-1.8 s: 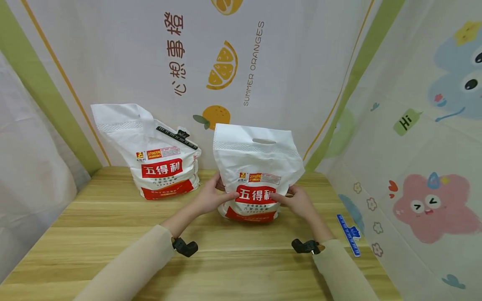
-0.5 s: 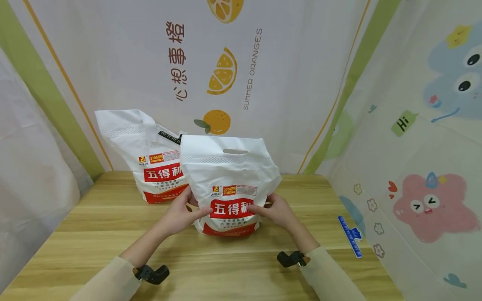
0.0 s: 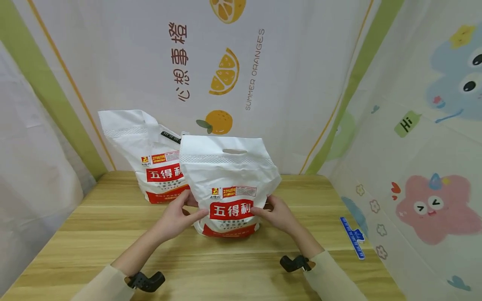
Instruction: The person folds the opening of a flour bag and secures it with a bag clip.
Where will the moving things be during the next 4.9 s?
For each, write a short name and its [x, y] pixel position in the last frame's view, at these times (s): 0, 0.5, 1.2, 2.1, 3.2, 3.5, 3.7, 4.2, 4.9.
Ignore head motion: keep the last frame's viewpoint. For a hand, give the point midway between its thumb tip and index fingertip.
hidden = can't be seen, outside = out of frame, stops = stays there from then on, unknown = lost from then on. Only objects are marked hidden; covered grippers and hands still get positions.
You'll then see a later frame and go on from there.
left hand: [200, 204] [190, 186] [246, 142] [251, 139] [246, 166] [242, 164] stops
right hand: [249, 204] [273, 188] [273, 180] [269, 181] [265, 184] [262, 183] [261, 184] [260, 184] [250, 174]

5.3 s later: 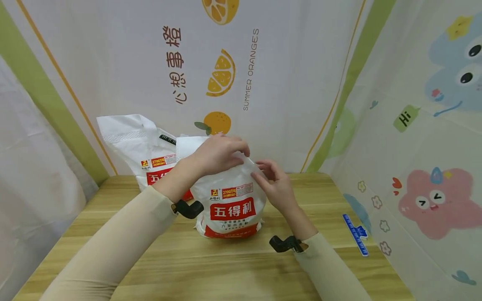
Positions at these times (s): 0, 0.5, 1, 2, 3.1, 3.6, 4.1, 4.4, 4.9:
right hand: [250, 170] [248, 168] [253, 173] [263, 183] [264, 184] [250, 171] [252, 173] [257, 181] [263, 185]

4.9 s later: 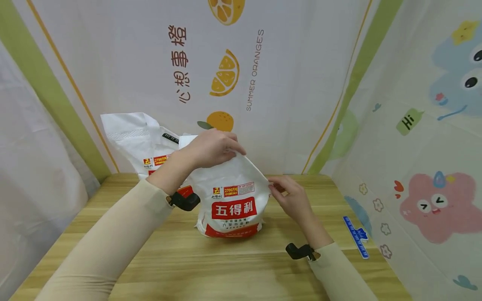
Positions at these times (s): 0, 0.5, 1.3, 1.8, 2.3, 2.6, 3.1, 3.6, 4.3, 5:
blue bag clip: [357, 237] [357, 237] [357, 237] [357, 237] [356, 236] [354, 236] [345, 231] [336, 228] [332, 227] [328, 206]
right hand: [265, 185] [265, 188] [300, 193] [346, 205] [355, 228] [357, 232] [347, 230] [339, 226] [336, 227] [332, 204]

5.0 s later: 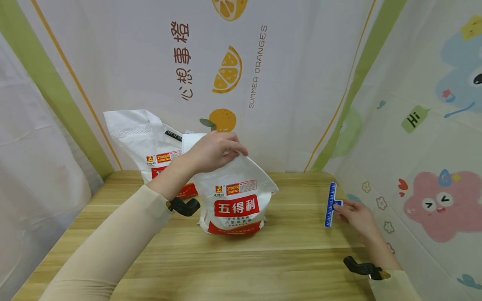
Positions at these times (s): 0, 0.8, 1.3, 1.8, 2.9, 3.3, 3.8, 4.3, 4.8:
blue bag clip: [331, 205] [329, 184] [326, 178] [310, 164] [269, 168] [262, 172] [259, 171] stops
right hand: [335, 203] [334, 186] [332, 178] [315, 165] [274, 167] [265, 170] [261, 168] stops

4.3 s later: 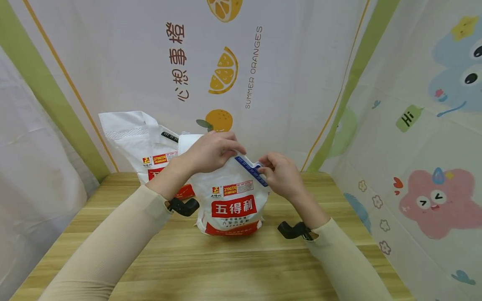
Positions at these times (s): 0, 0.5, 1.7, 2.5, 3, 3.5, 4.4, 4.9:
left hand: [237, 155] [238, 155] [235, 152] [233, 141] [234, 140] [227, 134] [184, 148] [182, 160]
right hand: [255, 167] [255, 168] [269, 192] [269, 188] stops

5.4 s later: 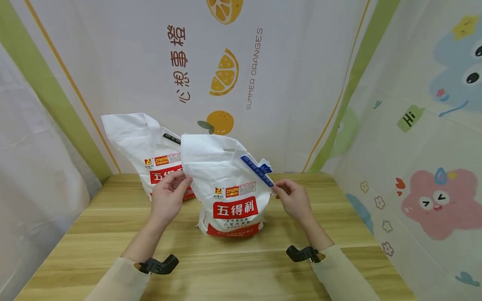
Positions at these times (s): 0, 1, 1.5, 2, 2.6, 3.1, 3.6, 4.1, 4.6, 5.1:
left hand: [186, 177] [189, 180] [183, 163] [183, 163] [184, 161] [189, 175] [191, 184] [220, 202] stops
right hand: [269, 189] [270, 190] [269, 189] [270, 191] [270, 187] [269, 189] [269, 188] [248, 201] stops

